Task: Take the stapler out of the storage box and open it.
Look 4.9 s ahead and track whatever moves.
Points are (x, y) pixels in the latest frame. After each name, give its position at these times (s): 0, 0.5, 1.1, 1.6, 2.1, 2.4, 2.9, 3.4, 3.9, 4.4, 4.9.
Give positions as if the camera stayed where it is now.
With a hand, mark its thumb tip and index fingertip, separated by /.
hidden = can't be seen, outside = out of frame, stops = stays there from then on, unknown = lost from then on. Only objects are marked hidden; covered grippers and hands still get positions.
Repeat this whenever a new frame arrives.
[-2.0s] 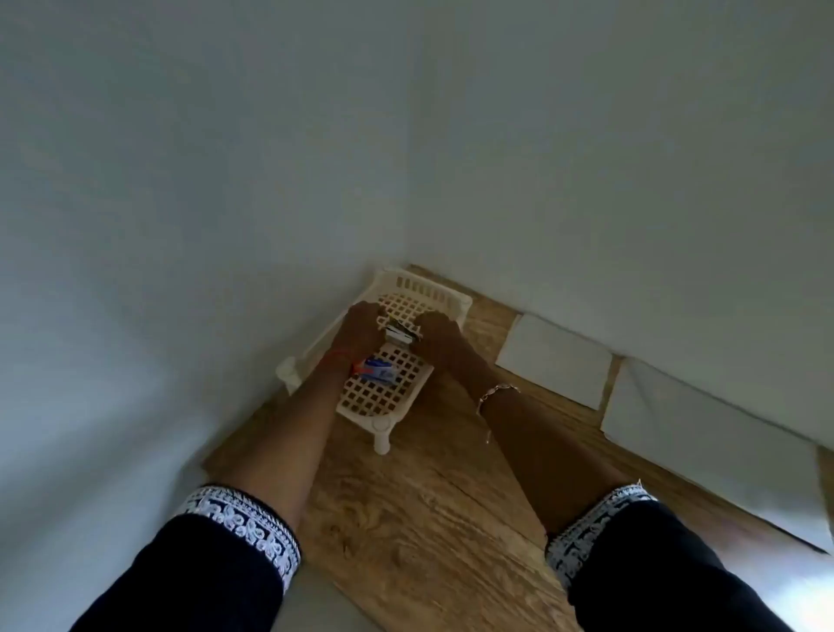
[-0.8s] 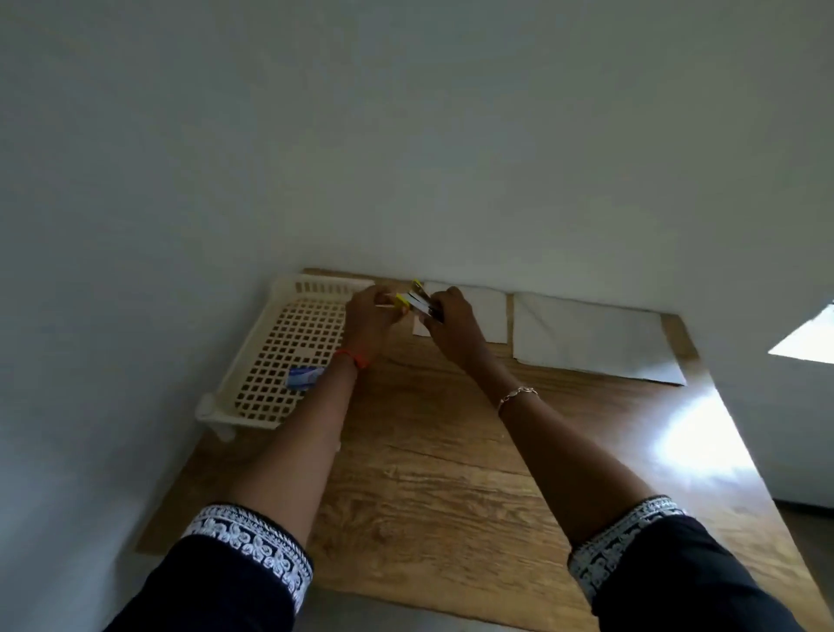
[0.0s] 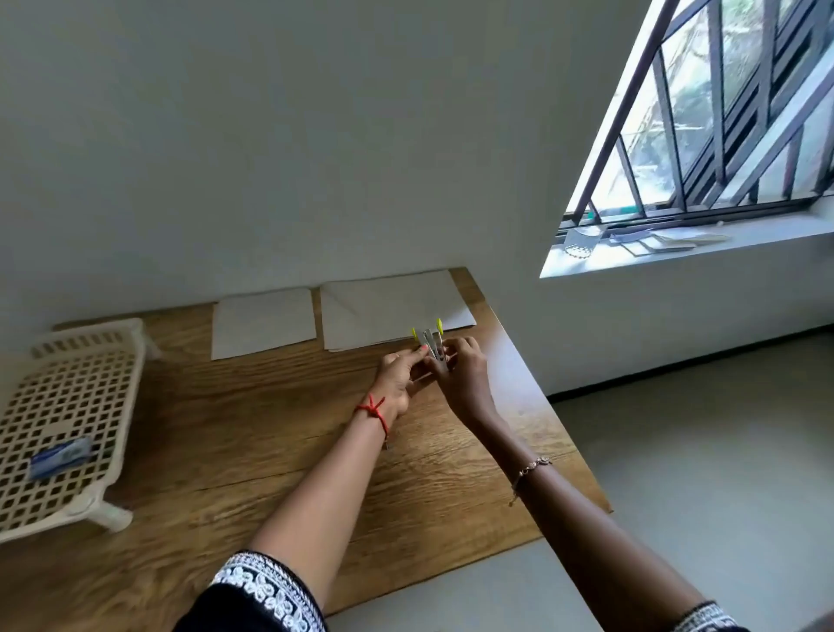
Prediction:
metal stapler with yellow tips: (433, 345) (441, 376) (431, 377) (425, 394) (428, 389) (425, 387) (417, 393) (422, 409) (423, 408) (424, 391) (428, 376)
left hand: (429, 351)/(431, 352) (432, 375)/(438, 371) (432, 372)/(422, 359) (422, 368)/(425, 371) (417, 355)/(428, 358) (406, 355)/(417, 355) (375, 358)/(392, 351) (401, 367)/(420, 363) (405, 356)/(426, 358) (409, 338)/(423, 340) (412, 318)/(424, 320)
right hand: (428, 357)/(437, 347) (442, 365)/(441, 365) (434, 370)/(424, 369) (433, 359)/(433, 367) (452, 356)/(443, 363) (460, 363)/(452, 368) (436, 391)/(433, 389) (425, 366)/(424, 361) (418, 357)/(413, 354) (417, 350)/(416, 348) (421, 327)/(421, 335)

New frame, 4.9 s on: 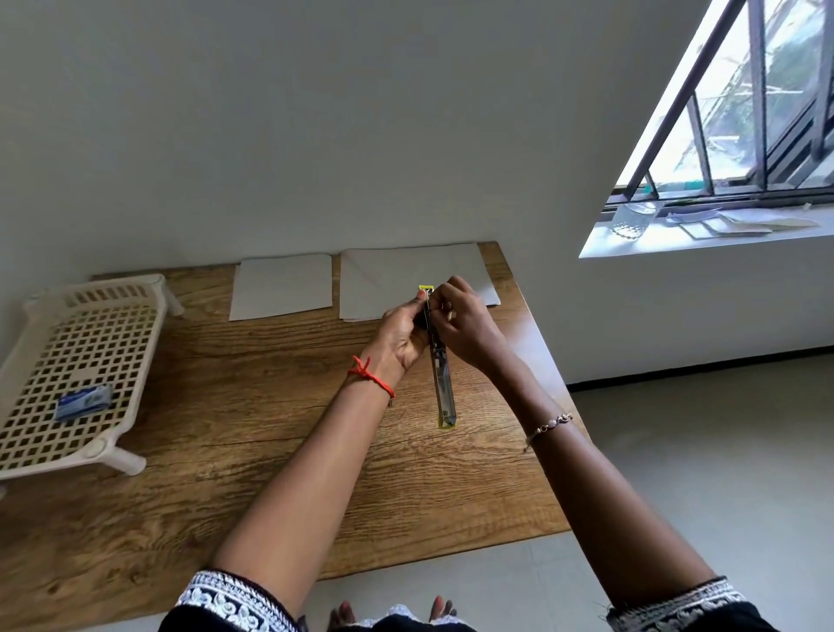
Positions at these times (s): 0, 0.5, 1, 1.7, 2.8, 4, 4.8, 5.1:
metal stapler with yellow tips: (438, 357) (439, 368) (435, 368) (423, 367) (421, 369) (432, 383) (434, 405) (434, 408)
left hand: (426, 294)/(438, 297) (426, 304)/(437, 310) (421, 304)/(434, 307) (410, 303)/(424, 309) (411, 300)/(423, 305) (396, 336)/(408, 329) (421, 370)/(411, 358) (421, 372)/(411, 360)
right hand: (434, 304)/(433, 313) (431, 314)/(432, 322) (431, 320)/(421, 304) (420, 334)/(419, 323) (409, 344)/(412, 326) (423, 370)/(432, 364) (426, 387)/(433, 382) (427, 392)/(432, 387)

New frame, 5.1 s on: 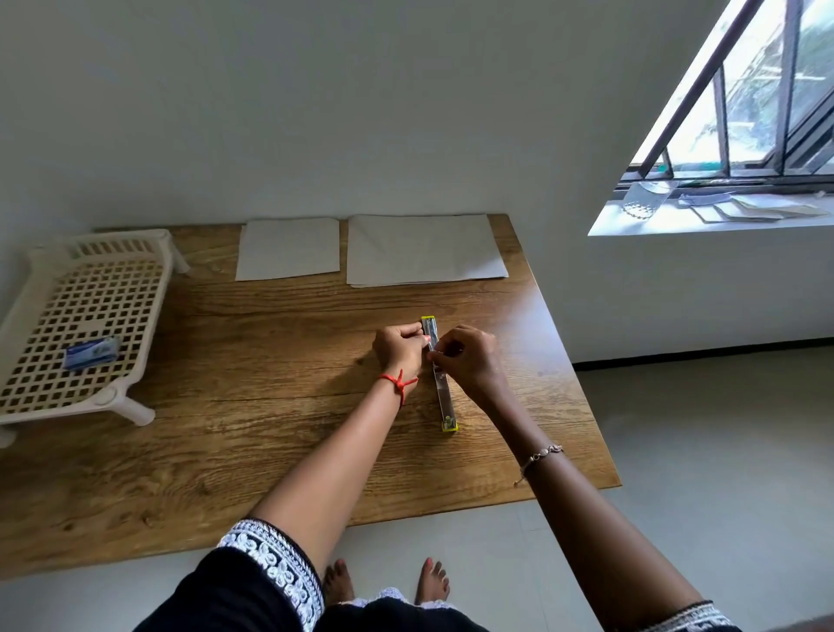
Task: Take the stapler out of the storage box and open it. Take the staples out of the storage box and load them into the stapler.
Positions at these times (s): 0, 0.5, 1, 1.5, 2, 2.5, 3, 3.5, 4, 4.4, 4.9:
small blue staple box: (91, 352) (91, 352) (91, 352) (91, 352) (85, 351) (132, 291) (330, 264) (405, 294) (401, 293) (393, 294) (383, 282)
left hand: (428, 339)/(417, 327) (418, 330)/(417, 325) (281, 286)/(283, 280) (65, 330)/(69, 320) (45, 355)/(52, 342) (115, 285)/(129, 283) (312, 263)/(320, 263) (390, 292)/(406, 294) (388, 290)/(408, 287) (386, 287)/(404, 279) (374, 280)/(390, 268)
right hand: (434, 359)/(439, 354) (423, 337)/(427, 337) (290, 287)/(294, 286) (97, 333)/(101, 319) (90, 355)/(99, 340) (135, 299)/(139, 279) (348, 268)/(333, 253) (423, 281)/(412, 283) (411, 282)/(406, 279) (405, 275)/(397, 284) (381, 298)/(385, 287)

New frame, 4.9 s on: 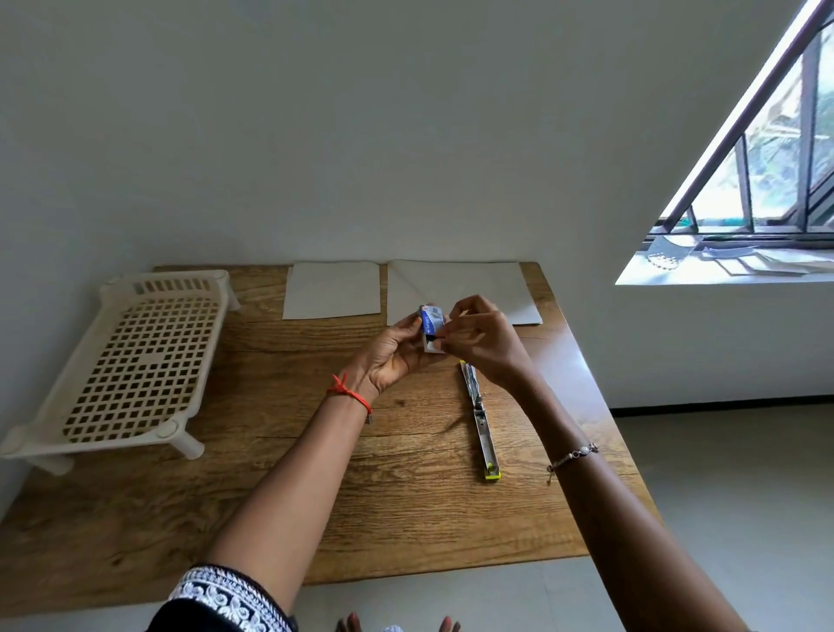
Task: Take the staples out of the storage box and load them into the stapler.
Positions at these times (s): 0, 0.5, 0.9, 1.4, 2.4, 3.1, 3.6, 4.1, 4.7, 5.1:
small blue staple box: (433, 327) (427, 326) (424, 323) (414, 325) (405, 316) (408, 313) (396, 307) (334, 316) (166, 363) (162, 368)
strip of staples: hidden hidden hidden hidden (430, 362) (423, 348) (407, 343) (349, 345) (293, 339) (314, 340)
left hand: (421, 325)/(438, 314) (415, 322)/(429, 307) (414, 324)/(424, 305) (403, 326)/(411, 307) (392, 315)/(409, 302) (400, 314)/(418, 305) (389, 312)/(410, 302) (338, 317)/(339, 298) (186, 371)/(173, 358) (165, 382)/(154, 346)
right hand: (432, 343)/(435, 332) (430, 350)/(443, 326) (436, 325)/(450, 328) (426, 342)/(445, 358) (419, 370)/(417, 356) (412, 356)/(414, 334) (402, 347)/(399, 326) (348, 355)/(343, 318) (298, 350)/(303, 354) (314, 354)/(318, 356)

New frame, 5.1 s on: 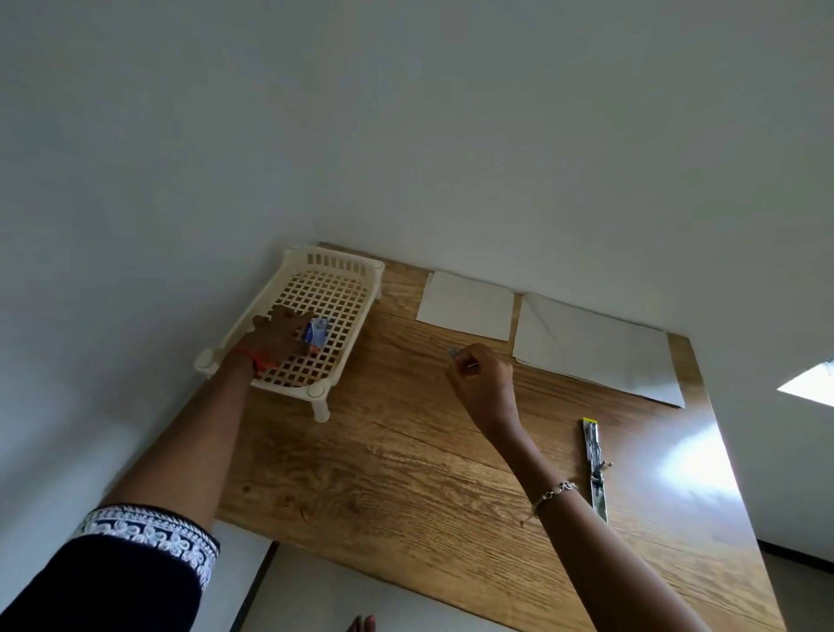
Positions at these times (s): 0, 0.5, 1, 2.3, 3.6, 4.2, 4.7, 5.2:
metal stapler with yellow tips: (596, 473) (596, 473) (596, 473) (620, 440) (649, 410) (648, 408) (641, 417) (631, 456)
strip of staples: (456, 352) (509, 362) (637, 426) (660, 404) (666, 362) (652, 362) (638, 379) (630, 395)
left hand: (316, 347)/(313, 312) (416, 313)/(402, 267) (575, 429)/(584, 440) (616, 391)/(635, 402) (644, 359)/(666, 363) (643, 358)/(665, 360) (631, 362)/(653, 372) (614, 402)/(640, 416)
right hand: (451, 365)/(456, 369) (505, 367)/(511, 347) (631, 432)/(627, 432) (653, 412)/(659, 414) (662, 372)/(670, 358) (652, 370)/(657, 356) (646, 383)/(647, 376) (630, 408)/(641, 418)

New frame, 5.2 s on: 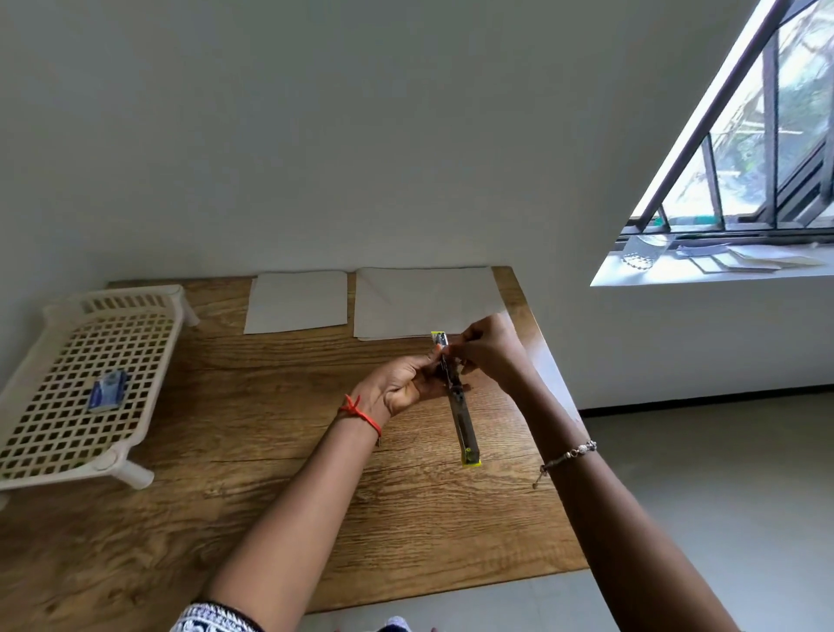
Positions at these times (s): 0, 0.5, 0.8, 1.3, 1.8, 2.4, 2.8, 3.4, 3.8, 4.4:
metal stapler with yellow tips: (456, 395) (459, 420) (464, 426) (456, 416) (461, 421) (446, 393) (444, 363) (455, 373) (456, 375) (455, 366)
strip of staples: (443, 340) (451, 367) (453, 373) (445, 366) (449, 365) hidden hidden hidden hidden hidden
left hand: (437, 350)/(458, 355) (442, 378)/(460, 385) (446, 389)/(461, 390) (441, 381)/(454, 382) (445, 386)/(459, 382) (421, 359)/(439, 357) (435, 363)/(450, 360) (446, 371)/(463, 369) (443, 366)/(460, 373) (418, 377)/(433, 380)
right hand: (449, 351)/(455, 358) (466, 386)/(459, 383) (457, 381)/(461, 384) (458, 378)/(452, 374) (453, 377)/(454, 376) (451, 416)/(439, 364) (444, 369)/(453, 341) (456, 358)/(446, 354) (459, 359)/(444, 358) (459, 336)/(432, 358)

